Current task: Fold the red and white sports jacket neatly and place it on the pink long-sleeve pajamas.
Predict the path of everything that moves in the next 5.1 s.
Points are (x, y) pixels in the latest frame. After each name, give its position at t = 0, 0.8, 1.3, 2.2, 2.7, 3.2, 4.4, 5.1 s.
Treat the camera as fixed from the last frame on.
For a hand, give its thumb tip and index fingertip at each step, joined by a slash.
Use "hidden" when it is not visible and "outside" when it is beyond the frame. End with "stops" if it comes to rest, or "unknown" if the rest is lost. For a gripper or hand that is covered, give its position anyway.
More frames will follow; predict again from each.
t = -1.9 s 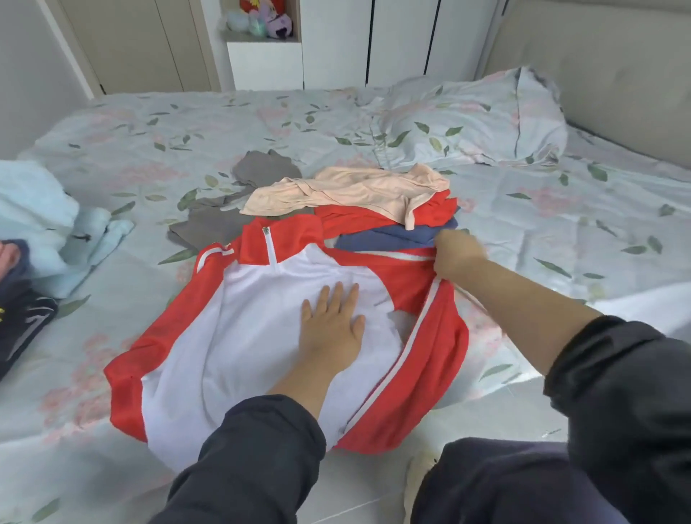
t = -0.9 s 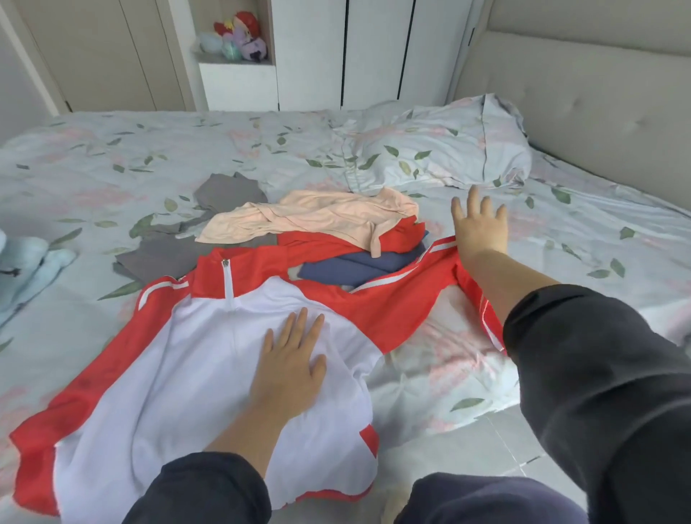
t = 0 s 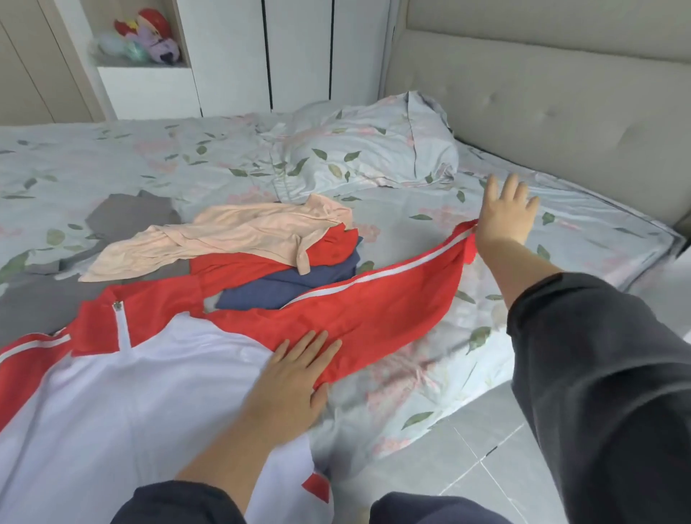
red and white sports jacket: (162, 411) (156, 417) (160, 416) (137, 444) (167, 433) (167, 418) (143, 464) (146, 473)
left hand: (323, 385)/(337, 343) (324, 379)/(335, 340) (324, 379)/(335, 339) (233, 377)/(234, 349) (49, 364)/outside (8, 367)/(2, 356) outside outside
right hand: (491, 220)/(498, 179) (468, 292)/(465, 279) (503, 278)/(500, 268) (310, 340)/(316, 312) (186, 306)/(210, 307) (197, 292)/(205, 282) (37, 502)/(61, 435) (38, 503)/(65, 435)

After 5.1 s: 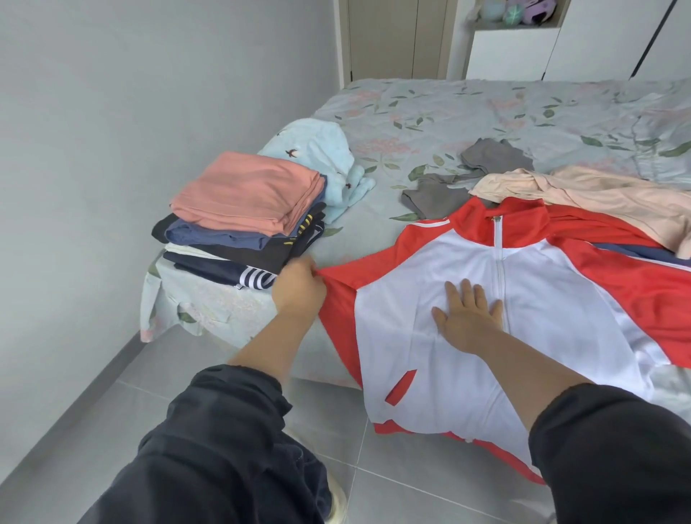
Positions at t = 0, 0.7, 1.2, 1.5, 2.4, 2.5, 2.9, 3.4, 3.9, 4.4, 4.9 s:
red and white sports jacket: (505, 330) (507, 327) (508, 321) (508, 324) (496, 339) (490, 343) (492, 342) (490, 337) (486, 337) stops
left hand: (310, 278)/(313, 279) (276, 263)/(280, 228) (306, 324)/(324, 341) (327, 329)/(328, 342) (375, 310)/(384, 293) (384, 318)/(391, 303) (383, 314)/(391, 304) (378, 320)/(394, 305) (338, 292)/(342, 295) (403, 296)/(404, 269) (404, 295)/(406, 267)
right hand: (436, 306)/(449, 281) (436, 305)/(449, 280) (448, 308)/(456, 278) (448, 308)/(455, 279) (473, 286)/(468, 290) (445, 284)/(455, 309) (448, 306)/(459, 318) (450, 279)/(457, 288) (469, 294)/(458, 282) (461, 264)/(466, 280) (489, 332)/(464, 321)

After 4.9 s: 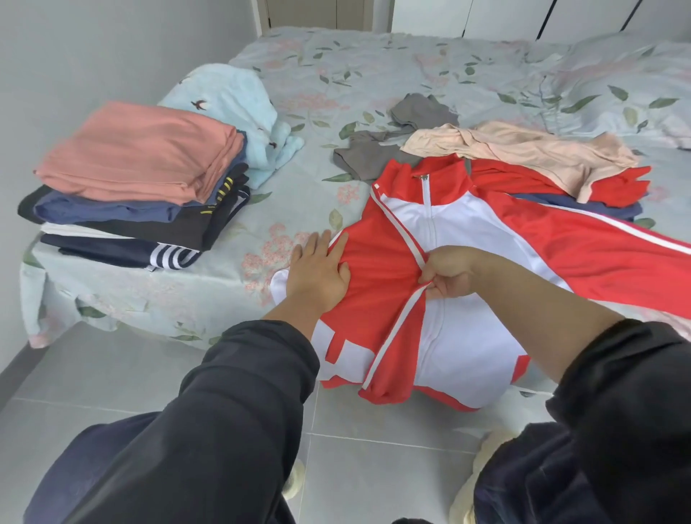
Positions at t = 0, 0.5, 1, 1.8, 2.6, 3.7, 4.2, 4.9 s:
red and white sports jacket: (421, 292) (418, 289) (423, 288) (423, 284) (412, 276) (414, 281) (414, 281) (427, 274)
left hand: (342, 259)/(342, 230) (342, 259)/(341, 230) (342, 259)/(341, 231) (343, 259)/(340, 229) (316, 228)/(311, 236) (356, 247)/(350, 223) (479, 274)/(478, 249) (581, 300)/(577, 274)
right hand: (426, 286)/(402, 278) (432, 283)/(420, 256) (413, 315)/(406, 318) (442, 282)/(436, 263) (376, 188)/(372, 191) (403, 251)/(404, 228) (530, 276)/(530, 257) outside

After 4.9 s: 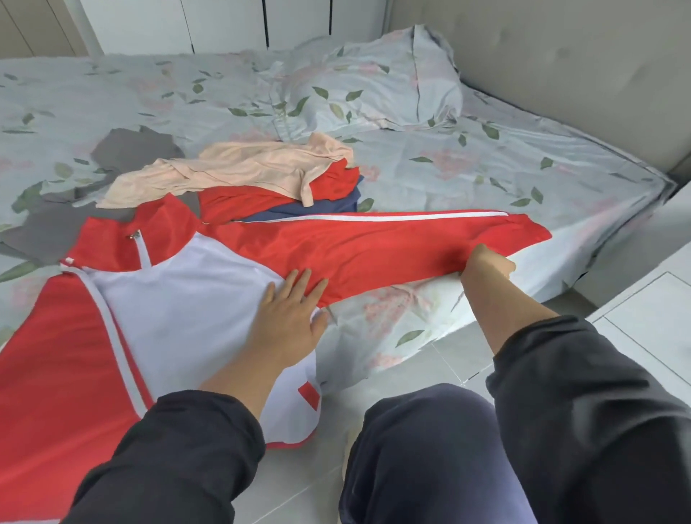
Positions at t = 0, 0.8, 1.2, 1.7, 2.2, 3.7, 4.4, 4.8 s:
red and white sports jacket: (162, 357) (154, 387) (181, 372) (146, 397) (169, 384) (178, 360) (178, 360) (180, 353)
left hand: (324, 307)/(323, 277) (188, 286)/(195, 267) (22, 328)/(59, 337) outside/(33, 419) (137, 359)/(135, 372) (155, 361)/(154, 322) (120, 323)/(114, 292) (78, 282)/(57, 258)
right hand: (476, 247)/(488, 255) (338, 194)/(331, 153) (237, 353)/(233, 318) (193, 325)/(171, 332) (298, 293)/(305, 284) (210, 318)/(202, 285) (201, 292)/(205, 258) (210, 246)/(210, 225)

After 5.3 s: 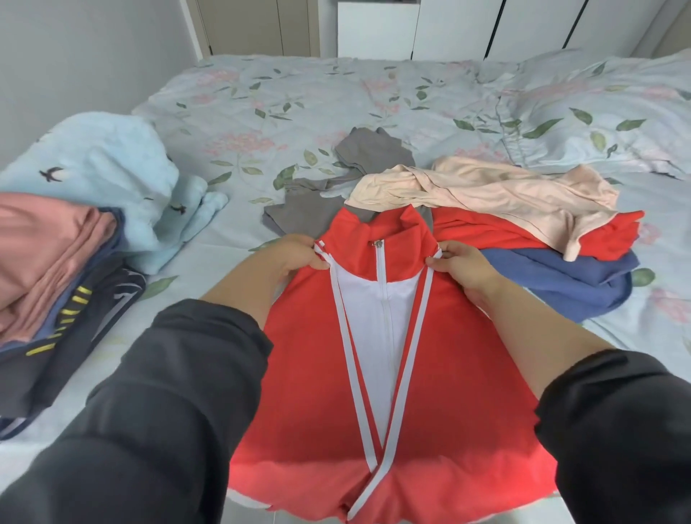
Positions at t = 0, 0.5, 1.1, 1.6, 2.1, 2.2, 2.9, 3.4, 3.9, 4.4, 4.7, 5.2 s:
red and white sports jacket: (383, 367) (384, 365) (384, 398) (386, 408) (385, 325) (385, 320) (386, 423) (376, 451) (372, 419) (370, 403) (370, 404) (377, 418)
left hand: (324, 270)/(327, 261) (330, 251)/(331, 249) (330, 260)/(316, 277) (333, 306)/(314, 291) (315, 130)/(305, 115) (309, 144)/(309, 131) (292, 263)/(294, 254) (323, 415)/(300, 413) (355, 370)/(350, 324) (352, 370)/(349, 323) (353, 371)/(347, 322) (345, 364)/(343, 321)
right hand: (423, 264)/(424, 255) (429, 261)/(422, 253) (445, 277)/(444, 292) (444, 307)/(454, 308) (469, 126)/(463, 109) (454, 149)/(450, 132) (477, 271)/(476, 251) (490, 453)/(457, 416) (502, 339)/(492, 325) (549, 321)/(526, 306) (508, 296)/(513, 306) (397, 351)/(403, 314)

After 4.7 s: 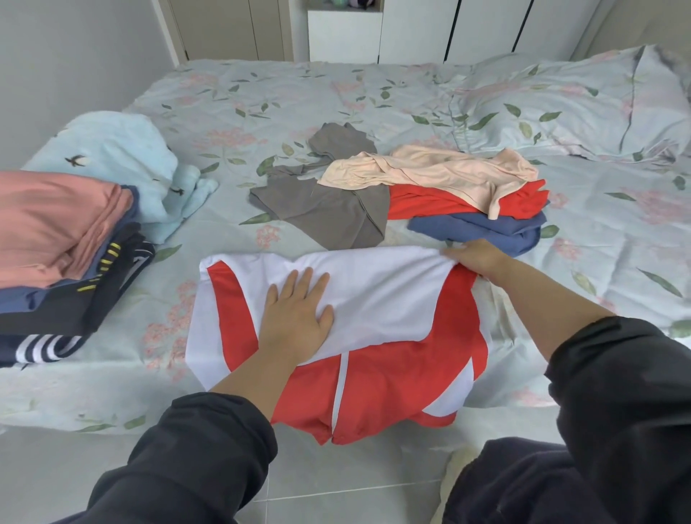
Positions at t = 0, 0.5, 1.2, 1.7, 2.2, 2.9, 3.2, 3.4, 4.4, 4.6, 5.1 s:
red and white sports jacket: (343, 335) (347, 338) (354, 340) (347, 256) (346, 270) (350, 306) (346, 299) (341, 306) stops
left hand: (327, 304)/(322, 270) (321, 299)/(318, 270) (275, 288)/(276, 255) (250, 149)/(251, 142) (237, 201)/(244, 188) (274, 318)/(261, 328) (315, 269)/(312, 240) (315, 288)/(309, 257) (312, 283)/(306, 256) (309, 283)/(304, 255) (305, 284)/(302, 255)
right hand: (445, 245)/(451, 256) (361, 290)/(366, 264) (402, 286)/(401, 250) (411, 147)/(413, 136) (436, 189)/(435, 178) (447, 310)/(434, 308) (409, 254)/(409, 245) (433, 233)/(450, 235) (481, 225)/(478, 241) (485, 247)/(482, 255) (349, 286)/(345, 260)

